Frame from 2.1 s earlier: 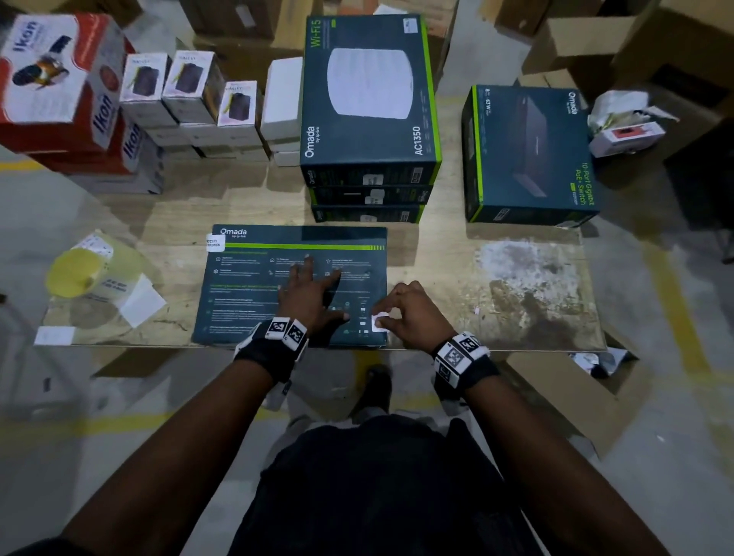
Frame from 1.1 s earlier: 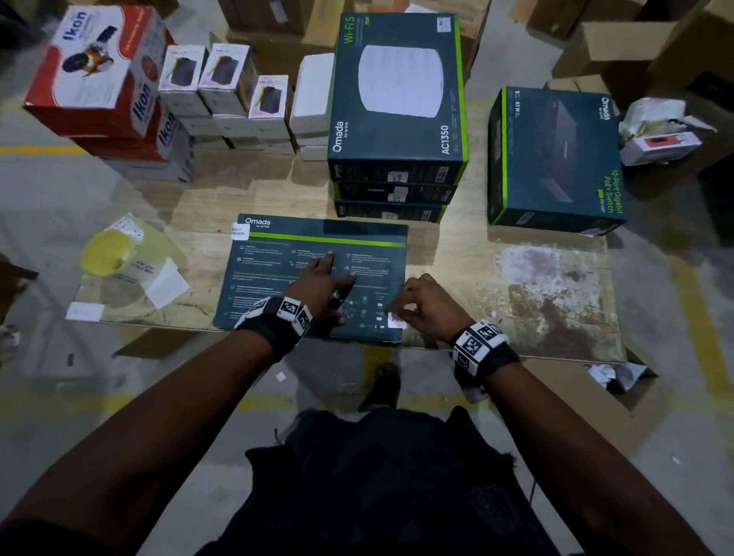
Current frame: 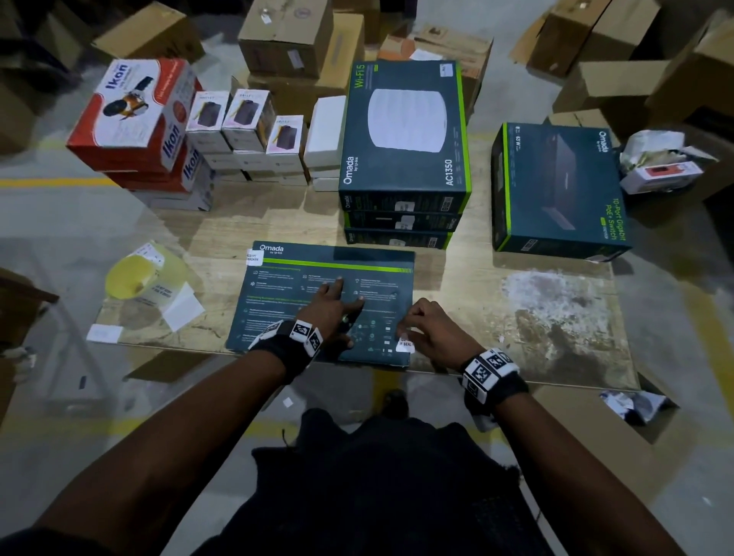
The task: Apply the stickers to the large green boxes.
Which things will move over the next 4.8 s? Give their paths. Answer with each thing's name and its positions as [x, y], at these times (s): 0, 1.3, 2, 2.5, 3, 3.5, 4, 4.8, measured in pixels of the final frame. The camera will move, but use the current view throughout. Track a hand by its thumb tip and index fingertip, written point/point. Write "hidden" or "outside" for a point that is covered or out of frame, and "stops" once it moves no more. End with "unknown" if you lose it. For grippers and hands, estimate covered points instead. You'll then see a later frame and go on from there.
white seal sticker: [405, 343] [432, 311] [420, 299] [417, 300] [410, 298] [413, 308] stops
left hand: [349, 345]/[360, 297] [366, 328]/[365, 301] [407, 303]/[403, 302] [405, 302]/[402, 300] [397, 300]/[394, 300] [397, 308]/[395, 308] [396, 300]/[394, 302] [395, 299]/[393, 302]
right hand: [405, 334]/[396, 334] [439, 308]/[439, 299] [419, 316]/[421, 288] [429, 300]/[424, 293] [424, 301]/[426, 299] [428, 307]/[430, 305] [426, 305]/[425, 306] [425, 305]/[424, 304]

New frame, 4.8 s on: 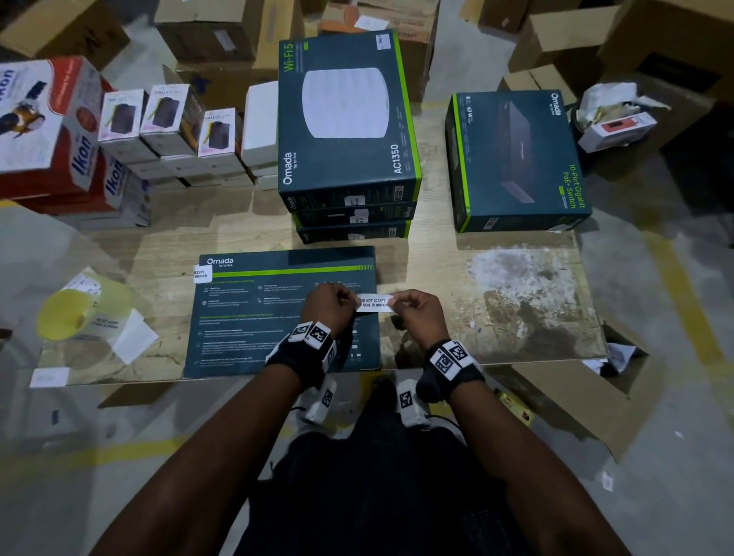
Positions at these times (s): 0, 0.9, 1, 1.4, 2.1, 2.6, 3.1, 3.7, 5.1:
left hand: [357, 299]/[357, 303] [358, 309]/[352, 303] [358, 310]/[361, 303] [348, 327]/[353, 302] [340, 345]/[354, 318] [209, 318]/[219, 314] [176, 317]/[196, 288] [180, 328]/[198, 287] [175, 327]/[193, 286]
right hand: [391, 301]/[389, 300] [383, 300]/[396, 301] [382, 296]/[384, 303] [369, 309]/[380, 336] [371, 309]/[385, 334] [245, 286]/[248, 285] [203, 279]/[211, 270] [207, 264]/[209, 275] [186, 277]/[199, 267]

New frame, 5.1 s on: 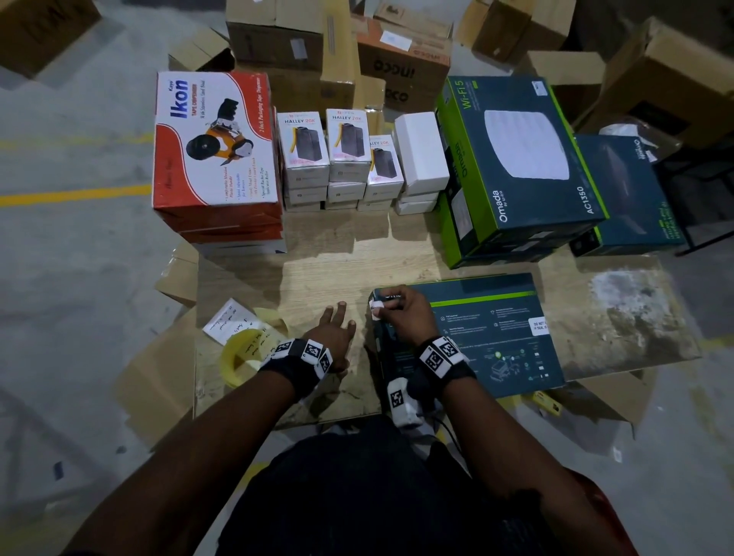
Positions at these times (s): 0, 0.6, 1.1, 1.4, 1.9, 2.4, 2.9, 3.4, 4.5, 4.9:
white seal sticker: [377, 307] [384, 309] [388, 306] [389, 301] [394, 293] [388, 333] [385, 349] [385, 350] [391, 347] [393, 348]
left hand: [347, 361]/[350, 315] [371, 307]/[374, 298] [378, 310]/[376, 305] [379, 302]/[376, 300] [379, 295]/[374, 295] [373, 339]/[370, 337] [371, 358]/[370, 358] [372, 360]/[368, 357] [379, 356]/[375, 353] [387, 346]/[386, 355]
right hand: [374, 310]/[381, 298] [392, 310]/[387, 301] [397, 313]/[403, 299] [404, 301]/[405, 301] [411, 292]/[414, 292] [404, 331]/[409, 330] [399, 344]/[405, 348] [403, 347]/[406, 347] [400, 350]/[417, 351] [396, 348]/[421, 350]

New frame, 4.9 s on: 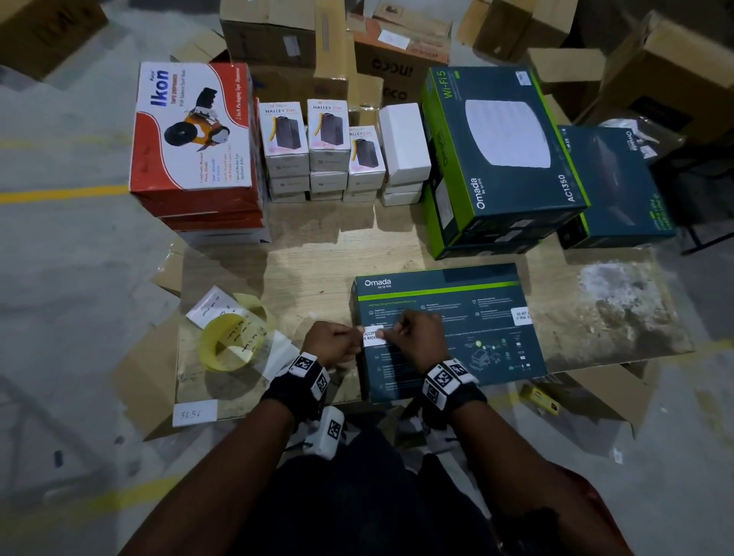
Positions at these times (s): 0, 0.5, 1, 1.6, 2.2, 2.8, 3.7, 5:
green Omada Wi-Fi access point box: [448, 329] [448, 329] [448, 329] [445, 330] [452, 367] [494, 368] [466, 397] [543, 133]
white seal sticker: [521, 315] [521, 315] [521, 315] [524, 367] [527, 426] hidden hidden hidden
white seal sticker: [373, 335] [373, 335] [373, 335] [369, 334] [407, 303] hidden hidden hidden
left hand: [366, 333]/[365, 342] [368, 343]/[369, 338] [367, 345]/[367, 351] [384, 375]/[380, 414] [442, 403]/[421, 402] [439, 429]/[440, 425] [431, 466]/[415, 431] [513, 185]/[504, 168]
right hand: [374, 335]/[399, 337] [377, 329]/[404, 332] [392, 351]/[404, 336] [444, 299]/[450, 267] [522, 395]/[520, 360] [526, 456]/[560, 419] [532, 461]/[532, 421] [624, 177]/[630, 147]

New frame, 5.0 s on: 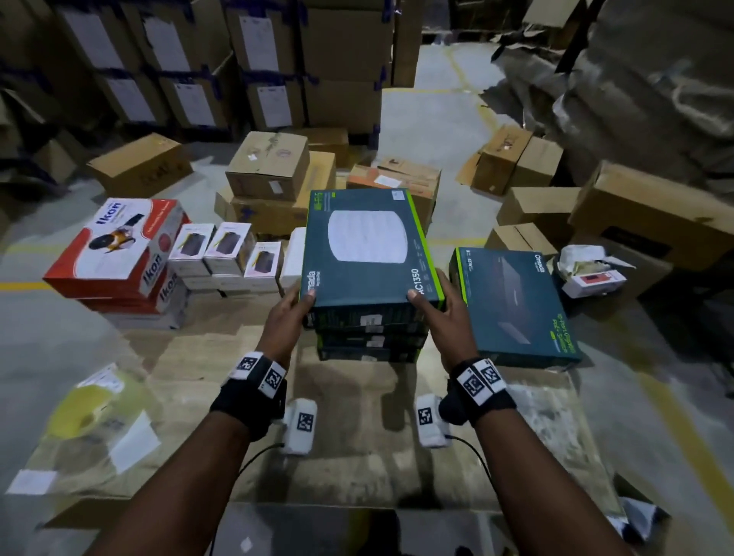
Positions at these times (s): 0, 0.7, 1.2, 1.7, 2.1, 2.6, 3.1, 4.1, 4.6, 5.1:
green Omada PoE switch box: [514, 305] [514, 305] [514, 305] [513, 315] [507, 337] [481, 369] [460, 467] [344, 551] [263, 479] [264, 469]
left hand: [315, 291]/[317, 277] [325, 276]/[319, 266] [396, 309]/[399, 296] [448, 401]/[444, 382] [469, 410]/[451, 388] [413, 422]/[411, 411] [384, 495]/[368, 477] outside [195, 538]/[204, 516] outside
right hand: [409, 290]/[427, 265] [414, 292]/[439, 268] [482, 357]/[497, 343] [466, 393]/[498, 346] [516, 384]/[542, 369] [483, 463]/[523, 441] outside/[445, 509] outside outside/[320, 536] [342, 523]/[344, 484]

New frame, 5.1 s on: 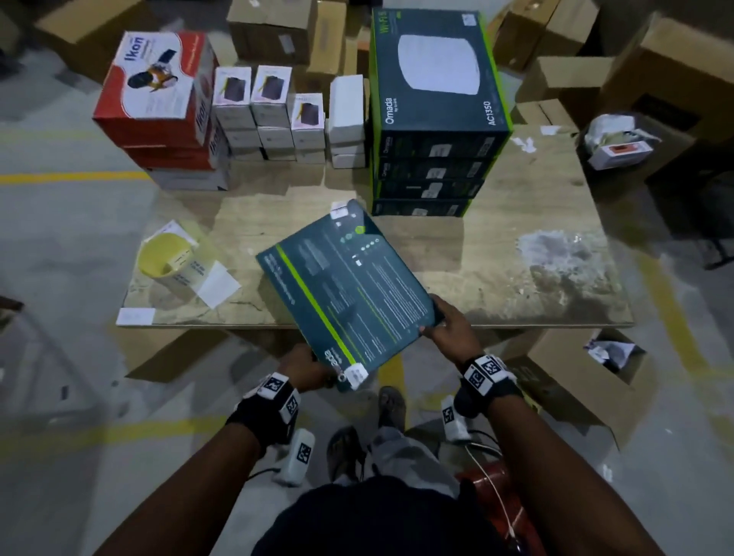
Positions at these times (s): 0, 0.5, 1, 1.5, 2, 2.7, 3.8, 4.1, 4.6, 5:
green Omada PoE switch box: [347, 292] [372, 250] [371, 253] [351, 273] stops
white seal sticker: [356, 375] [422, 307] [420, 308] [422, 303] [423, 304] [424, 304] [468, 285] [453, 278] [438, 263] [434, 269]
left hand: [340, 372]/[334, 371] [407, 316]/[407, 332] [329, 286]/[282, 264] [343, 315]/[306, 286] [395, 313]/[379, 274] [395, 313]/[379, 274] [413, 286]/[405, 280] [447, 282]/[444, 276] [429, 267]/[425, 266] [422, 272]/[419, 272]
right hand: [421, 325]/[419, 299] [426, 286]/[439, 285] [424, 305]/[427, 300] [425, 302]/[414, 291] [422, 299]/[413, 292] [427, 297]/[417, 293] [465, 277]/[464, 275] [453, 294]/[446, 271] [449, 269]/[449, 265] [447, 265]/[448, 265]

